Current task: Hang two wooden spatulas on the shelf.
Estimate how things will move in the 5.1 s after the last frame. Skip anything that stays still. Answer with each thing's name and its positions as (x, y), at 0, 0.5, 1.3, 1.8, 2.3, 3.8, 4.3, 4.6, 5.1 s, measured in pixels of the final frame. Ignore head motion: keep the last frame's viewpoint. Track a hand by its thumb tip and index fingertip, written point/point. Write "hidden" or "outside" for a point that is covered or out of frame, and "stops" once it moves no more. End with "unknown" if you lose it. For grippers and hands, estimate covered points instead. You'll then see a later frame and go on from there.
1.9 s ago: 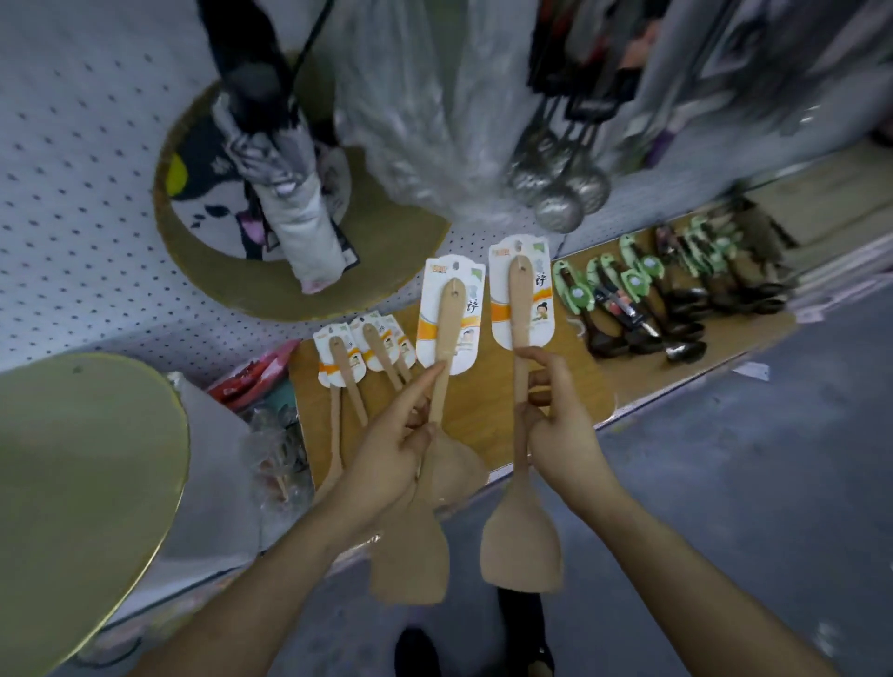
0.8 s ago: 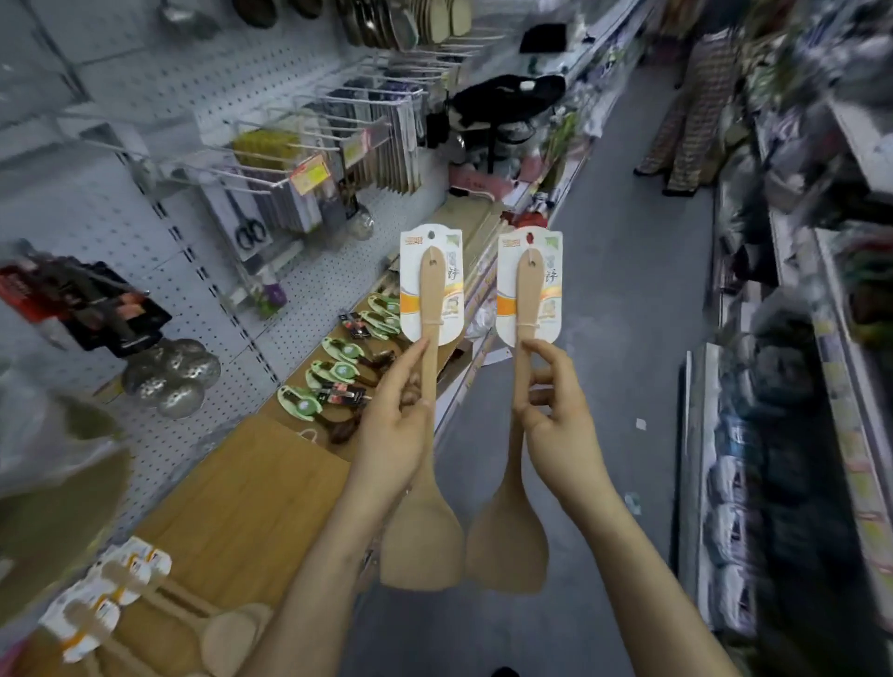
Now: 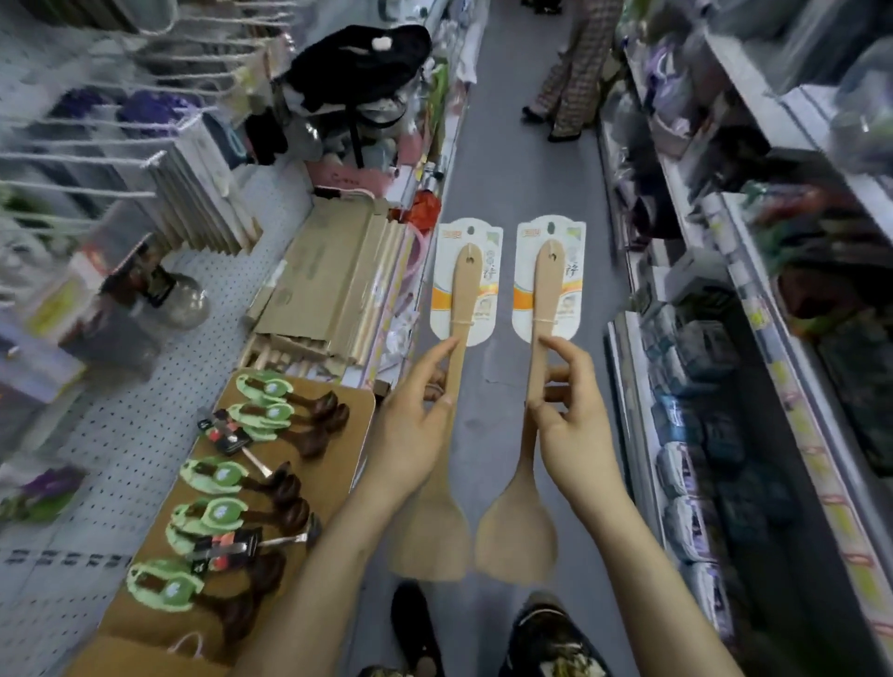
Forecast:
wooden spatula with card label: (449, 399) (488, 270) (417, 139) (354, 73) outside outside outside outside outside
wooden spatula with card label: (534, 401) (565, 243) (470, 85) (400, 10) outside outside outside outside outside
left hand: (446, 393)/(458, 336) (492, 248)/(501, 203) (421, 111)/(414, 67) (371, 37)/outside outside outside outside outside outside
right hand: (536, 393)/(539, 338) (564, 240)/(568, 197) (474, 90)/(463, 56) (406, 26)/outside outside outside outside outside outside

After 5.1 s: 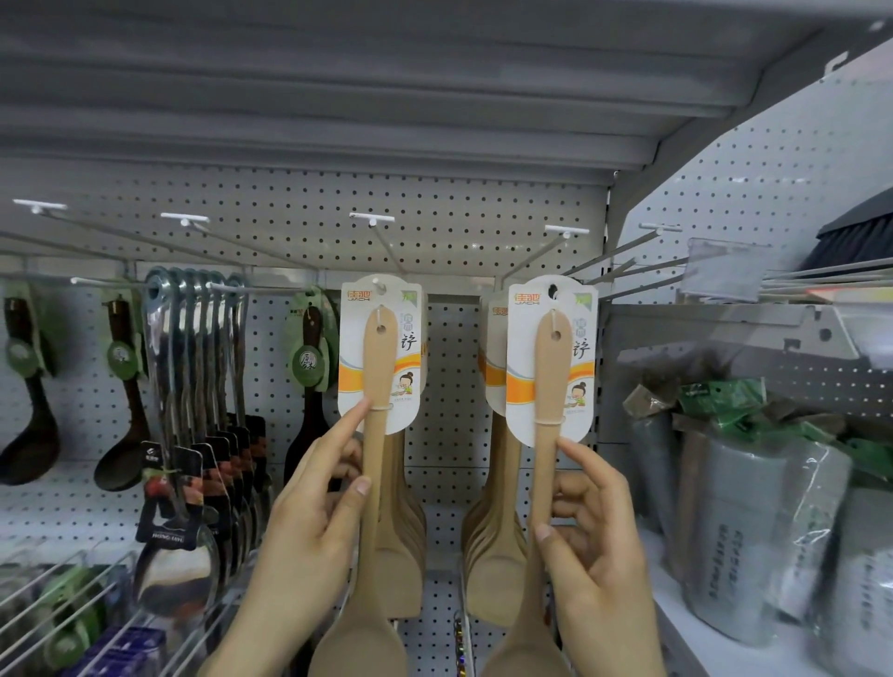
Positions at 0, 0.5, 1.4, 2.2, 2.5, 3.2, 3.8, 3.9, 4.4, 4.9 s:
wooden spatula with card label: (371, 482) (372, 482) (392, 470) (392, 470) hidden hidden hidden hidden hidden hidden
wooden spatula with card label: (543, 491) (538, 502) (509, 461) hidden hidden hidden hidden hidden hidden hidden
left hand: (362, 479)/(365, 406) (363, 478)/(366, 406) (374, 479)/(372, 412) outside unknown
right hand: (540, 534)/(554, 451) (538, 538)/(553, 453) (528, 500)/(531, 443) outside unknown

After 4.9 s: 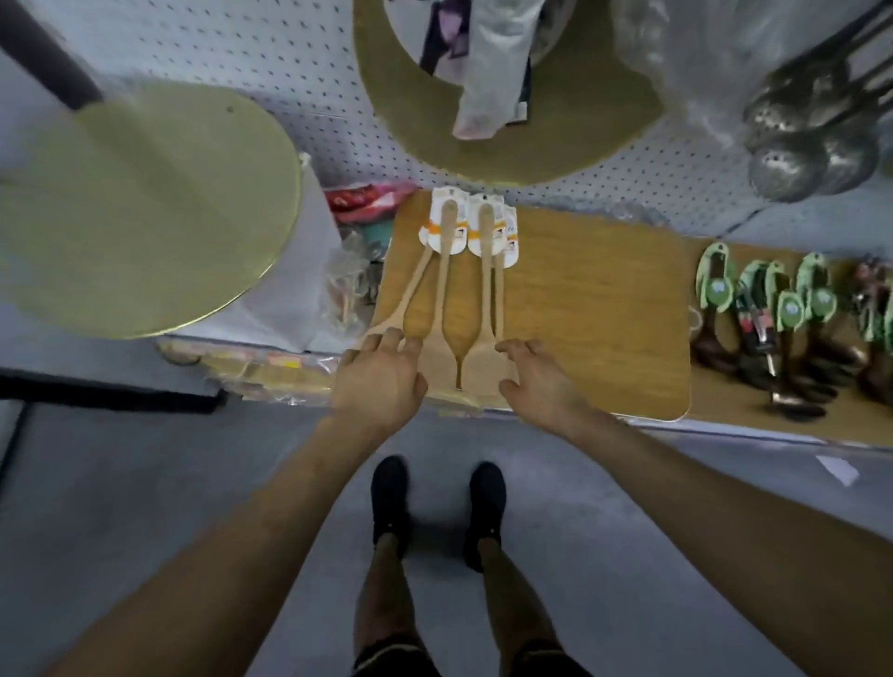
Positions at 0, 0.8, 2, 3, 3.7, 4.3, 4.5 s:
wooden spatula with card label: (441, 296) (441, 293) (611, 433) outside outside outside outside
wooden spatula with card label: (487, 300) (483, 296) (699, 521) outside outside outside outside
left hand: (416, 374)/(412, 343) (442, 299)/(452, 264) (608, 423)/(687, 380) outside outside outside outside
right hand: (508, 385)/(503, 349) (480, 300)/(478, 267) (718, 522)/(777, 490) outside outside outside outside

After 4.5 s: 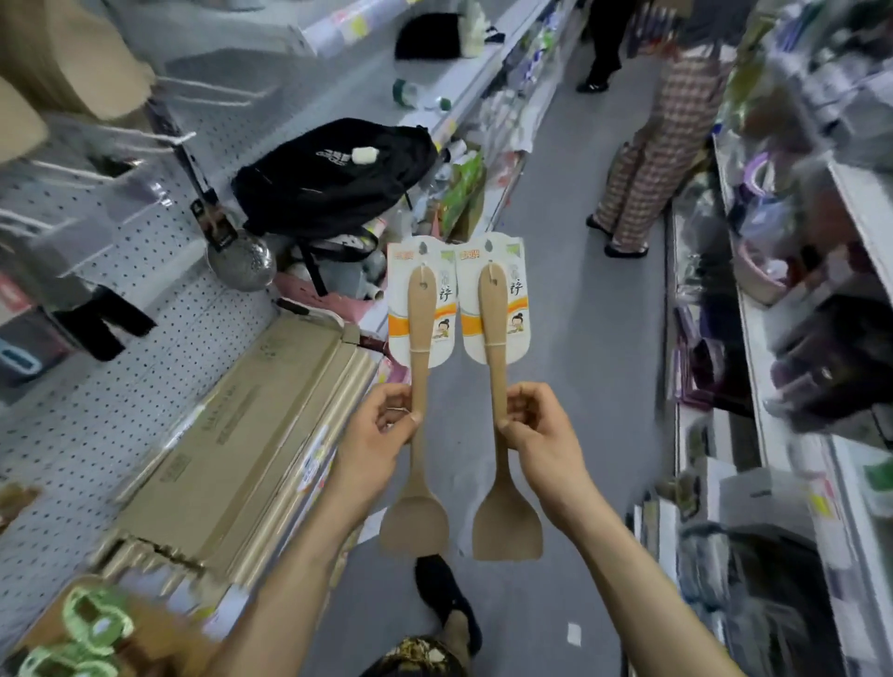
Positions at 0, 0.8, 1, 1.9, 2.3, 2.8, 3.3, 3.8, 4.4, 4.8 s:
wooden spatula with card label: (419, 398) (257, 229) (226, 174) outside outside outside outside outside outside outside
wooden spatula with card label: (500, 398) (321, 191) (285, 136) outside outside outside outside outside outside outside
left hand: (413, 417)/(416, 395) (263, 256)/(257, 230) (225, 194)/(218, 174) outside outside outside outside outside outside outside
right hand: (507, 429)/(500, 403) (341, 220)/(323, 200) (305, 165)/(284, 140) outside outside outside outside outside outside outside

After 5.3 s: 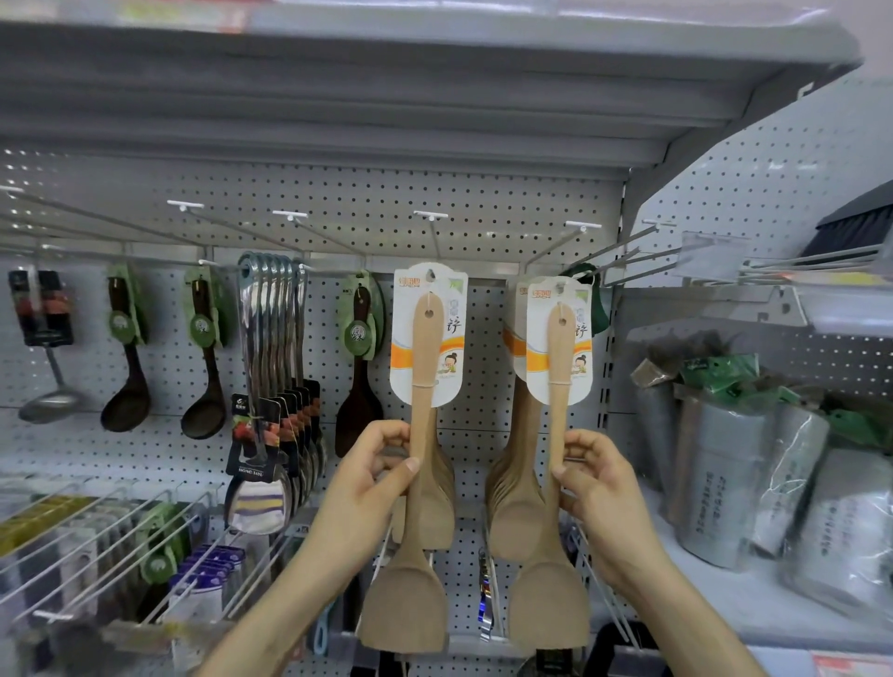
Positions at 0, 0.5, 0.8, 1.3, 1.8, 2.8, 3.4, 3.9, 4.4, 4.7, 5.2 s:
wooden spatula with card label: (417, 458) (418, 436) (426, 414) (431, 420) stops
wooden spatula with card label: (555, 461) (543, 450) (542, 431) stops
left hand: (411, 462)/(420, 440) (413, 424)/(420, 408) (421, 421)/(426, 408) (400, 435)/(402, 417) (175, 571)/(176, 538) unknown
right hand: (557, 471)/(554, 445) (546, 460)/(541, 435) (545, 445)/(543, 423) (552, 462)/(550, 449) (358, 508)/(355, 497) unknown

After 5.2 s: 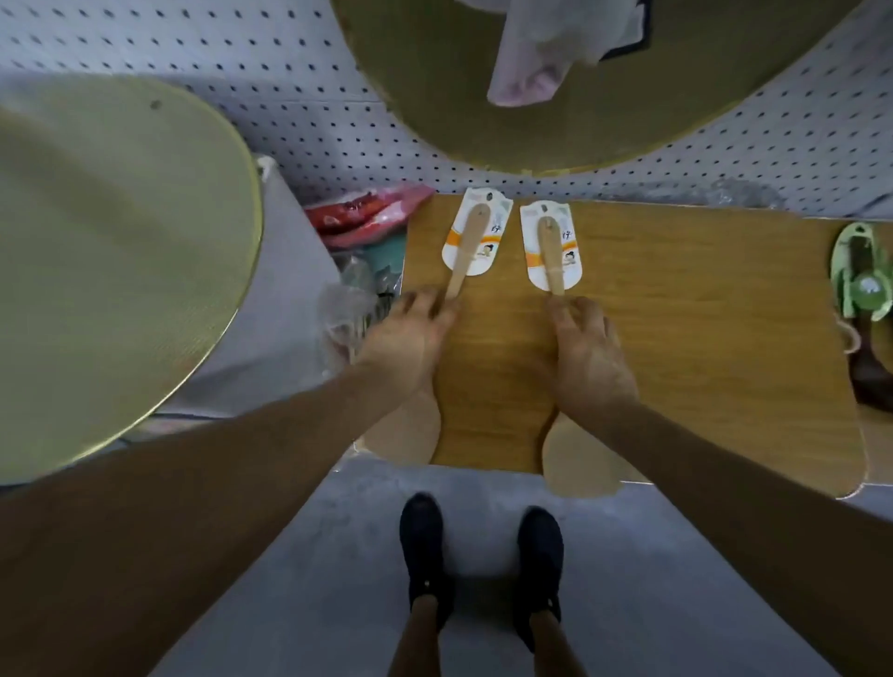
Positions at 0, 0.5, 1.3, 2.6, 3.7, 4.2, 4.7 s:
wooden spatula with card label: (438, 324) (435, 327) (542, 390) hidden hidden hidden hidden
wooden spatula with card label: (565, 342) (571, 355) (651, 463) hidden hidden hidden hidden
left hand: (433, 337)/(457, 289) (428, 329)/(464, 281) (565, 383)/(598, 332) unknown
right hand: (535, 358)/(550, 296) (571, 353)/(555, 291) (661, 468)/(690, 389) unknown

